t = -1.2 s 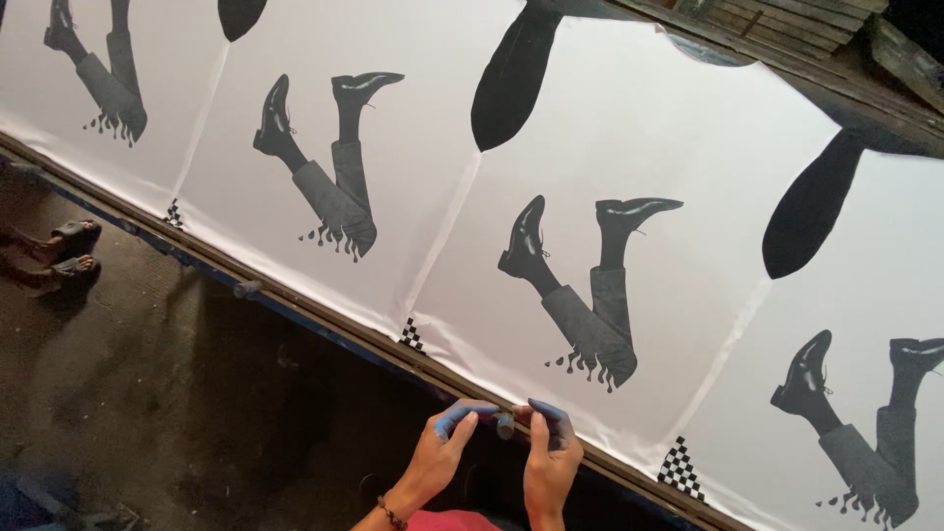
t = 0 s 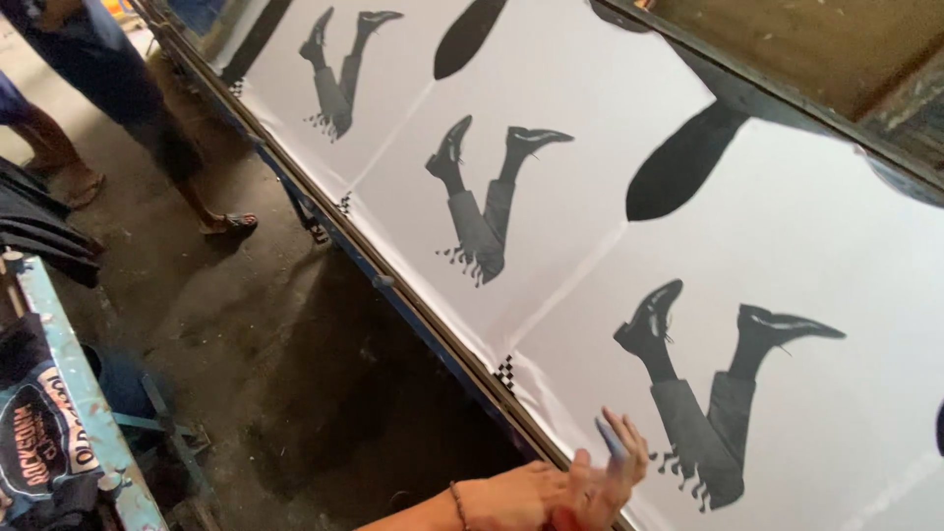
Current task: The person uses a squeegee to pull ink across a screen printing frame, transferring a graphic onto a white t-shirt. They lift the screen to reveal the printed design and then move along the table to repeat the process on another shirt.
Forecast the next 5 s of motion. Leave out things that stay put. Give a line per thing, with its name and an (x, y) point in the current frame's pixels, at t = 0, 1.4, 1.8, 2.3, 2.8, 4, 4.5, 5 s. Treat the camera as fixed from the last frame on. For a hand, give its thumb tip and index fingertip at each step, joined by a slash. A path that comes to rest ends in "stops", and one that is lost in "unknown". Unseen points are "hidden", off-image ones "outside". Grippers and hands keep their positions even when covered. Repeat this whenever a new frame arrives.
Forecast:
wooden screen printing frame with blue ink: (207, 15) (207, 15) (207, 15) (207, 15) (207, 15) outside outside outside
left hand: (569, 494)/(601, 485) (277, 189)/(292, 185) (219, 135)/(231, 131) (143, 58)/(154, 55) outside outside outside outside
right hand: (582, 449)/(601, 423) (309, 175)/(302, 177) (255, 125)/(251, 130) (202, 49)/(208, 45) (227, 5)/(250, 6) outside outside outside

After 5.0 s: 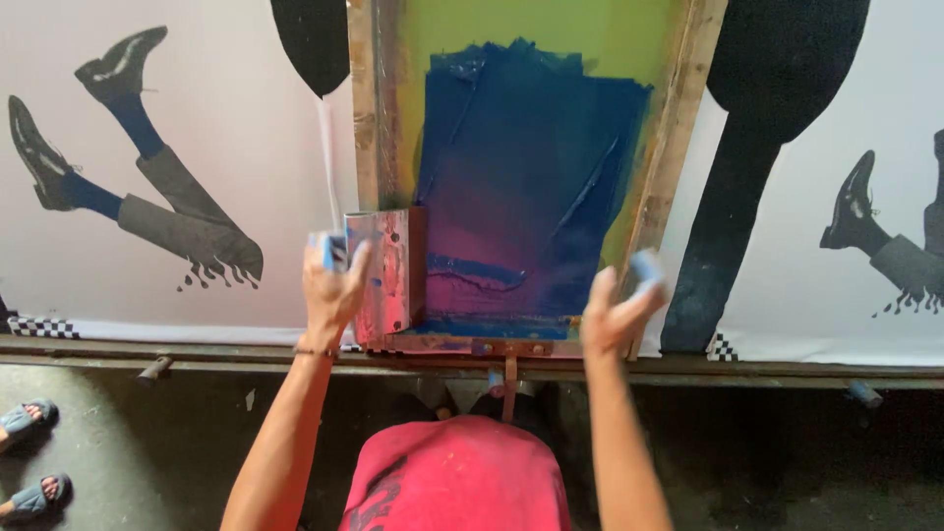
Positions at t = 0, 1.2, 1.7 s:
metal-handled squeegee: (383, 270) (471, 313) (470, 303)
left hand: (365, 244)/(350, 253) (430, 329)/(431, 321) (415, 313)/(431, 306)
right hand: (608, 272)/(640, 260) (518, 323)/(511, 314) (523, 316)/(515, 302)

